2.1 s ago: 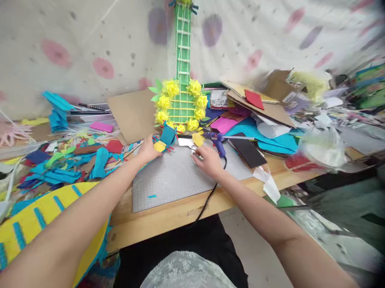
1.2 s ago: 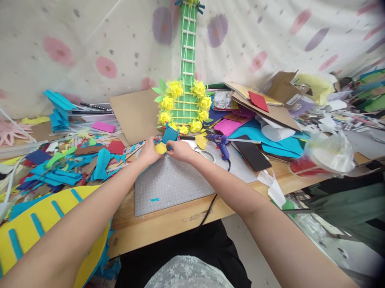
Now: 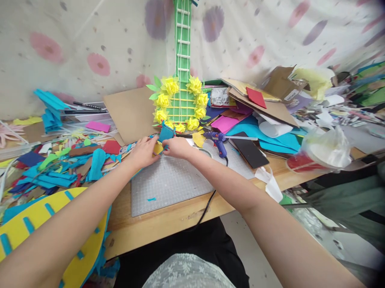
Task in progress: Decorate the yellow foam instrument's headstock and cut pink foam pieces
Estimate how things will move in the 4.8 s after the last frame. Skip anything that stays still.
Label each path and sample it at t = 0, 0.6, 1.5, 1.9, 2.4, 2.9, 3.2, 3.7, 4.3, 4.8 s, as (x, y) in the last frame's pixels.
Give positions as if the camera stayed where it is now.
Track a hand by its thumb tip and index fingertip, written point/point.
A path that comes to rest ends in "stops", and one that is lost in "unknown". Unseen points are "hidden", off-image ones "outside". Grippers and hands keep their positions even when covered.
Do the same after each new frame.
yellow foam instrument with blue stripes: (51, 224) (49, 225) (45, 227) stops
purple hot glue gun: (218, 140) (218, 140) (217, 138) (214, 129) (164, 133) stops
right hand: (164, 152)/(163, 149) (165, 152)/(164, 146) (211, 143)/(215, 146) (209, 131)/(209, 138) (163, 142)/(174, 146) stops

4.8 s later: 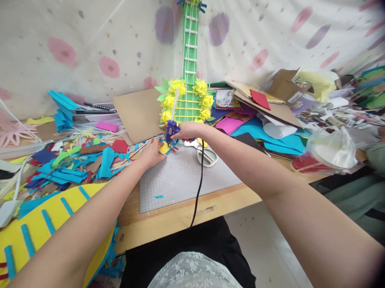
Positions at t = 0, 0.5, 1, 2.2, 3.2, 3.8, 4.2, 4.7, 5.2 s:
purple hot glue gun: (171, 130) (171, 130) (171, 130) (226, 124) (224, 139) stops
left hand: (164, 155)/(164, 142) (164, 155)/(164, 141) (163, 155)/(164, 141) (164, 155)/(164, 142) (164, 155)/(164, 138) (159, 152)/(157, 135) (161, 156)/(161, 139) (163, 157)/(163, 140) (163, 158)/(163, 142)
right hand: (172, 139)/(181, 142) (170, 138)/(179, 142) (171, 138)/(180, 142) (218, 129)/(219, 132) (224, 144)/(233, 143) (203, 145)/(209, 147) (199, 144)/(203, 148) (201, 143)/(203, 148) (176, 140)/(160, 128)

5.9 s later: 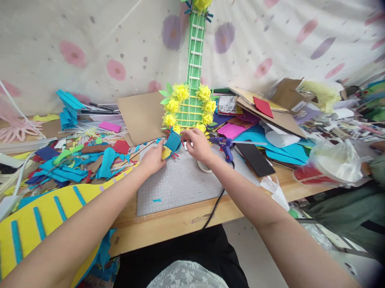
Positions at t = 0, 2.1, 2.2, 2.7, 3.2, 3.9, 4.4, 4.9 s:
yellow foam instrument with blue stripes: (60, 219) (55, 220) (55, 219) (56, 219) (57, 218) (55, 226) (57, 225) (62, 224)
right hand: (188, 141)/(180, 134) (175, 154)/(170, 147) (175, 154)/(169, 147) (175, 154)/(170, 148) (177, 156)/(170, 150) stops

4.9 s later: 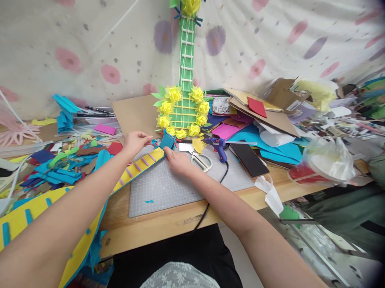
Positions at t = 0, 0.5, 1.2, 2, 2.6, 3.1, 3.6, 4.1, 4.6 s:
yellow foam instrument with blue stripes: (51, 226) (50, 225) (44, 226) (41, 227) (41, 225) (37, 225) (35, 226) (37, 223) (39, 222)
right hand: (170, 159)/(164, 151) (170, 158)/(163, 150) (170, 158)/(164, 151) (170, 158)/(164, 152) (168, 156)/(164, 150) (168, 156)/(163, 151) (168, 156)/(163, 151) (173, 137)/(165, 130) (161, 141)/(154, 141)

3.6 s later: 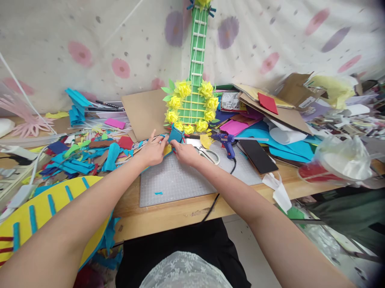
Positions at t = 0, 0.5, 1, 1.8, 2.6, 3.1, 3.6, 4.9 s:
small blue foam piece: hidden hidden hidden hidden hidden hidden (187, 125) (200, 136)
left hand: (162, 151)/(168, 137) (161, 151)/(170, 139) (159, 150)/(168, 141) stops
right hand: (177, 150)/(171, 146) (183, 131)/(174, 124) (171, 135)/(163, 135) (172, 136)/(166, 136) (171, 137)/(166, 138) (173, 139)/(167, 136) (185, 133)/(185, 116) (198, 140)/(207, 134)

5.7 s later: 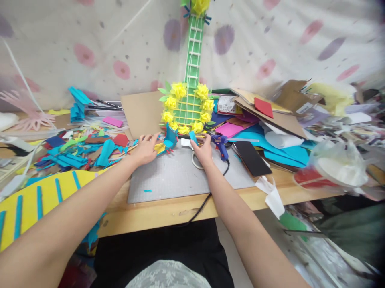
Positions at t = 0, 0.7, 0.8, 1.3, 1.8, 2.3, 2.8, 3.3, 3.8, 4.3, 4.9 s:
yellow foam instrument with blue stripes: (47, 204) (49, 204) (49, 204) (50, 203) (62, 191) (67, 155) stops
small blue foam piece: (193, 138) (194, 139) (193, 138) (194, 138) (194, 138) (198, 135) (169, 134) (168, 142) stops
left hand: (154, 150)/(160, 135) (155, 142)/(156, 137) (153, 138)/(153, 134) (153, 141)/(151, 137) (160, 156)/(156, 141) (158, 153)/(162, 138) (153, 136)/(154, 130) (157, 138)/(157, 136) (159, 141)/(161, 135) (162, 152)/(165, 133) (163, 152)/(165, 134)
right hand: (191, 141)/(200, 135) (191, 141)/(200, 135) (191, 141)/(200, 135) (191, 141)/(201, 134) (191, 141)/(201, 134) (195, 140)/(207, 132) (173, 140)/(166, 123) (172, 143)/(166, 135) (173, 144)/(165, 136) stops

